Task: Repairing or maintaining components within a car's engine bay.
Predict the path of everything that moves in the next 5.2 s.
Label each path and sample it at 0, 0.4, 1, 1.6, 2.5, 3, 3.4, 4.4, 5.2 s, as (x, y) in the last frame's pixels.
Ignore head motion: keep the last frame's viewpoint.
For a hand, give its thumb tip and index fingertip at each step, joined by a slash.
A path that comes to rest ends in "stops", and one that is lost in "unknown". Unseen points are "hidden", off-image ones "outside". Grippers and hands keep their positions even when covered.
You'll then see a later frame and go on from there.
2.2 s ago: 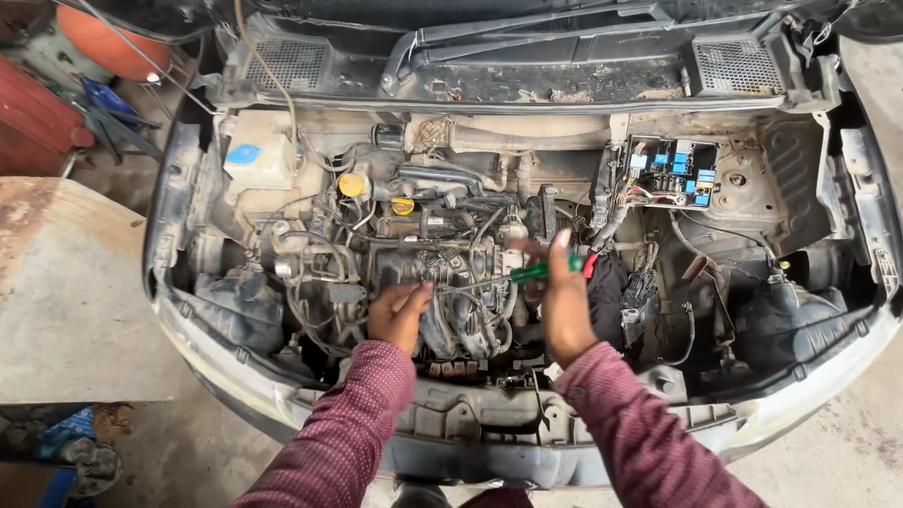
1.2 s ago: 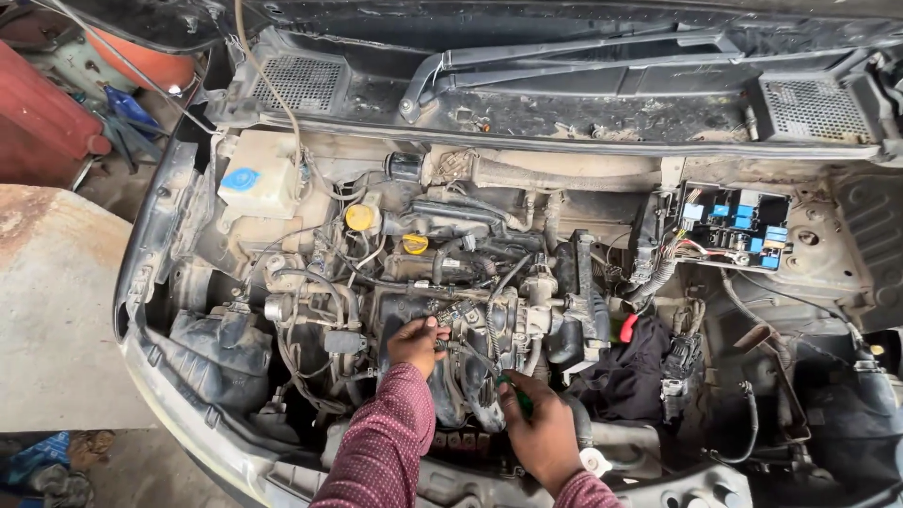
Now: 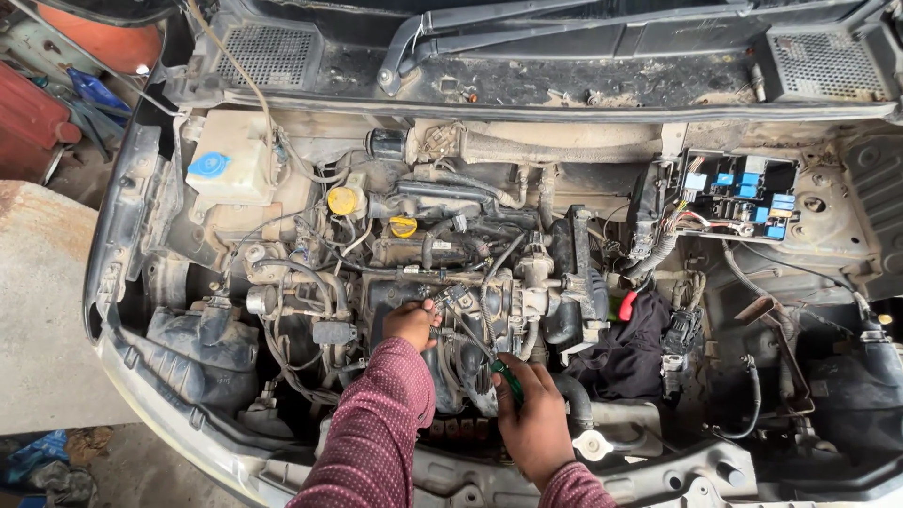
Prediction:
green-handled screwdriver: (491, 361) (499, 352) (503, 349) (497, 361) (503, 332) (495, 333) (509, 306) (504, 270) (502, 268)
left hand: (433, 310)/(437, 311) (432, 310)/(436, 313) (425, 321)/(430, 325) (426, 318)/(429, 319) (424, 306)/(427, 307) (428, 295)/(424, 306) (428, 288)/(426, 299) (412, 285)/(416, 287) (412, 290)/(414, 289)
right hand: (498, 378)/(503, 357) (510, 367)/(509, 343) (516, 364)/(511, 341) (502, 380)/(497, 358) (517, 350)/(514, 328) (509, 350)/(503, 325) (521, 321)/(526, 311) (526, 269)/(524, 268) (527, 268)/(524, 269)

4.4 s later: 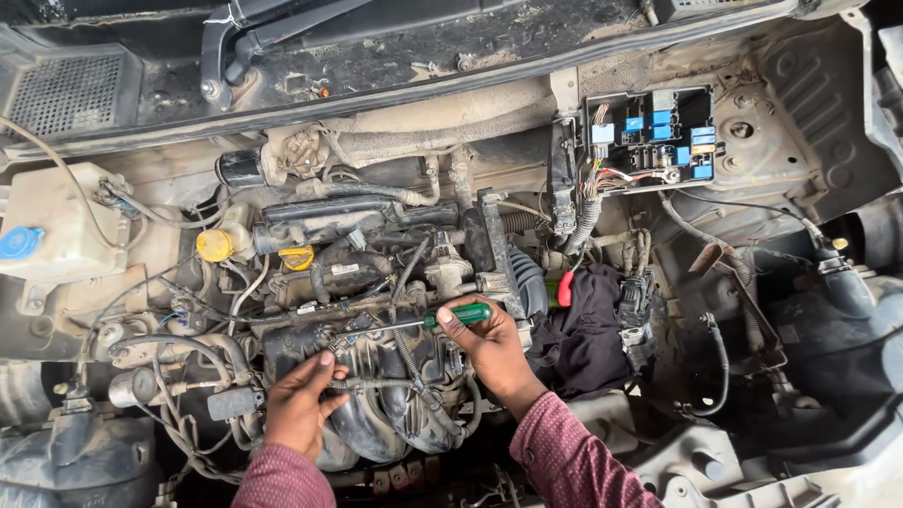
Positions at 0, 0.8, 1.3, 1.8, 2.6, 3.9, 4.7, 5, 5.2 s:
green-handled screwdriver: (420, 323) (420, 319) (420, 323) (422, 325) (434, 326) (529, 385) (525, 393) stops
right hand: (443, 316)/(442, 315) (445, 313)/(444, 314) (446, 319)/(446, 317) (446, 320)/(444, 317) (459, 321)/(457, 316) (569, 385)/(550, 391) (567, 387)/(553, 395) (566, 389)/(536, 396) (565, 387)/(546, 394)

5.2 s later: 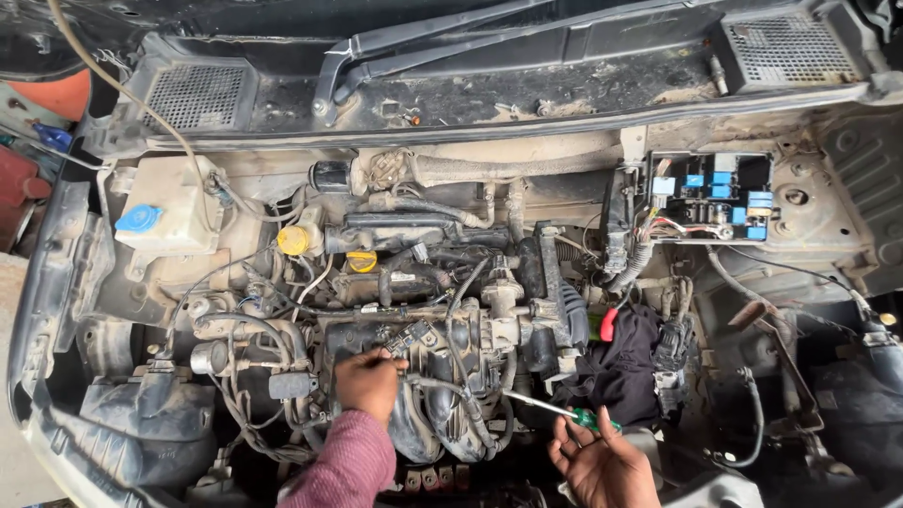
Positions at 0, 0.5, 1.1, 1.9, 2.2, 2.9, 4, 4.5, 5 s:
green-handled screwdriver: (563, 412) (555, 409) (446, 308) (440, 320) (439, 317) (440, 318) (442, 324) (479, 384) outside
left hand: (388, 363)/(393, 358) (428, 332)/(401, 343) (428, 336)/(396, 335) (427, 349)/(402, 352) (425, 350)/(398, 349) (428, 348)/(395, 346) (441, 375)/(416, 375) (461, 424)/(436, 384) outside
right hand: (607, 410)/(587, 416) (601, 405)/(578, 413) (443, 316)/(456, 308) (423, 330)/(444, 324) (424, 329)/(455, 317) (424, 328)/(455, 317) (426, 336)/(457, 323) (471, 395)/(495, 376) outside

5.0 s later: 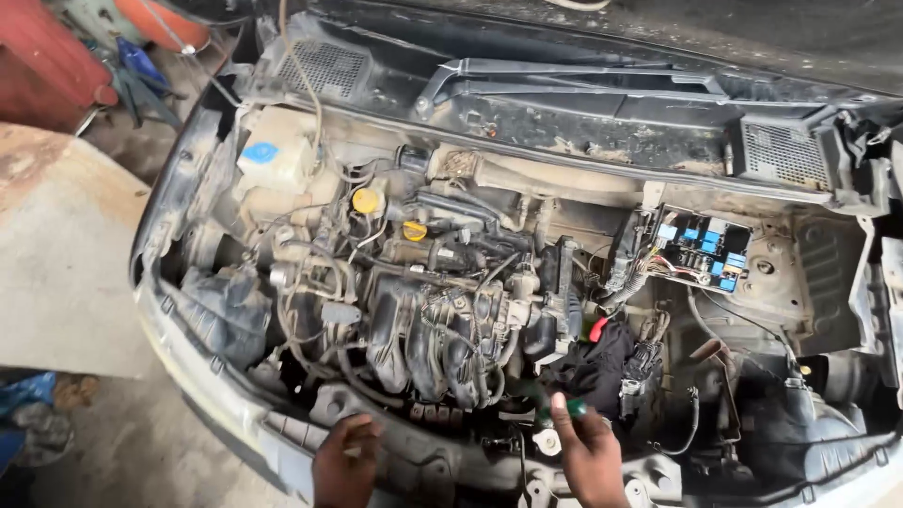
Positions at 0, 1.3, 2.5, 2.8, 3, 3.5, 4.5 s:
green-handled screwdriver: (556, 405) (394, 323) (400, 301) (397, 294) (391, 294) (376, 280) (375, 275)
grey rectangular sensor module with hoses: (340, 313) (365, 306) (391, 300) (391, 296) (393, 299) (386, 298) (377, 299)
left hand: (370, 439)/(365, 421) (370, 305)/(360, 287) (388, 287)/(386, 276) (393, 285)/(380, 269) (396, 286)/(378, 268) (386, 284)/(380, 269) (379, 288)/(365, 271)
right hand: (555, 405)/(551, 414) (398, 323)/(403, 321) (398, 304)/(400, 298) (391, 299)/(395, 293) (386, 295)/(393, 287) (373, 284)/(375, 285) (362, 292)/(367, 295)

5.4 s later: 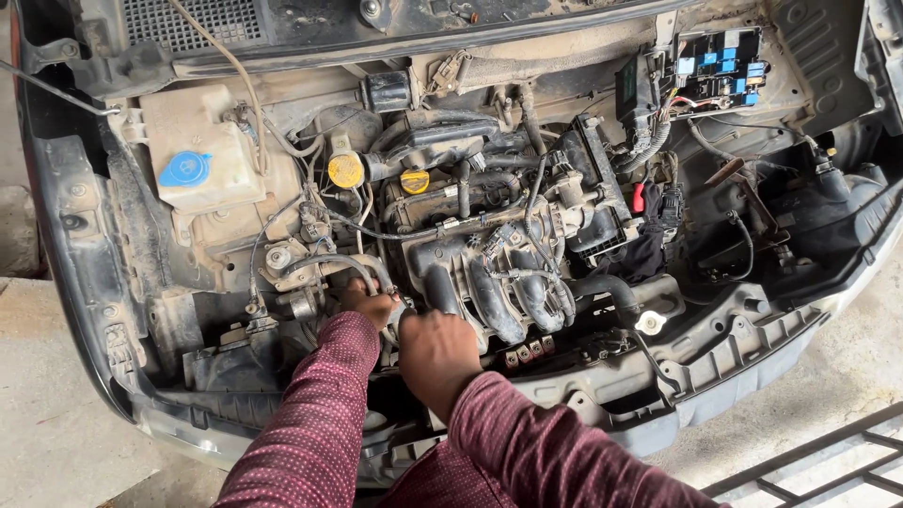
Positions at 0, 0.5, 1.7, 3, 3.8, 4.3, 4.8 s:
grey rectangular sensor module with hoses: (399, 310) (396, 312) (396, 314) (404, 313) (394, 323) (389, 327) (385, 324)
left hand: (398, 300)/(374, 286) (394, 301)/(376, 292) (392, 301)/(375, 290) (404, 304)/(382, 293) (397, 316)/(374, 302) (389, 316)/(365, 307) (382, 319)/(359, 307)
right hand: (419, 347)/(424, 348) (426, 341)/(432, 312) (416, 317)/(432, 316) (428, 324)/(435, 331) (416, 346)/(427, 349) (411, 338)/(421, 330) (419, 342)/(432, 331)

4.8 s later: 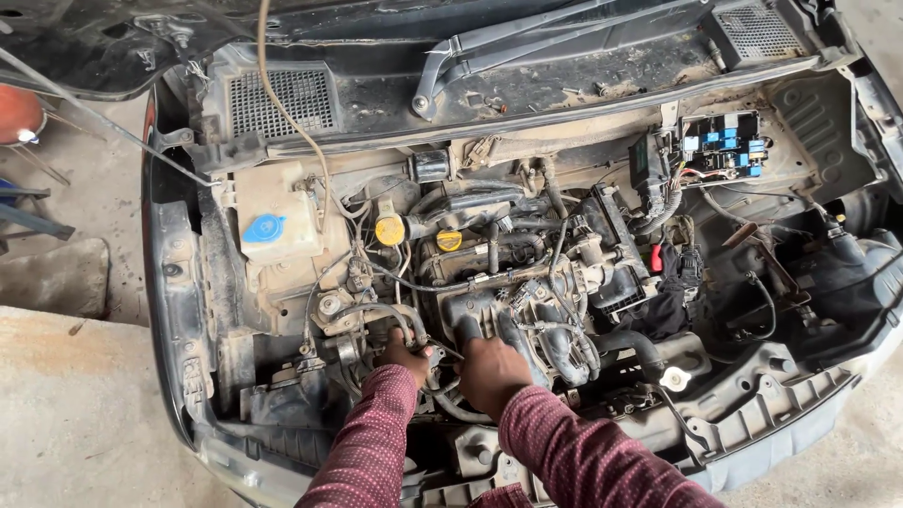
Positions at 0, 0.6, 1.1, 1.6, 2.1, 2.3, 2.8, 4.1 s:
green-handled screwdriver: (454, 354) (455, 385) hidden hidden hidden hidden hidden hidden
left hand: (430, 351)/(409, 340) (430, 352)/(408, 343) (431, 352)/(414, 340) (429, 347)/(414, 336) (425, 348)/(407, 333) (435, 348)/(409, 332) (431, 348)/(394, 314) (431, 342)/(401, 337)
right hand: (465, 370)/(476, 362) (452, 367)/(468, 379) (459, 387)/(461, 382) (446, 369)/(450, 368) (444, 383)/(457, 371) (454, 401)/(459, 396) (453, 398)/(462, 400) (441, 374)/(449, 379)

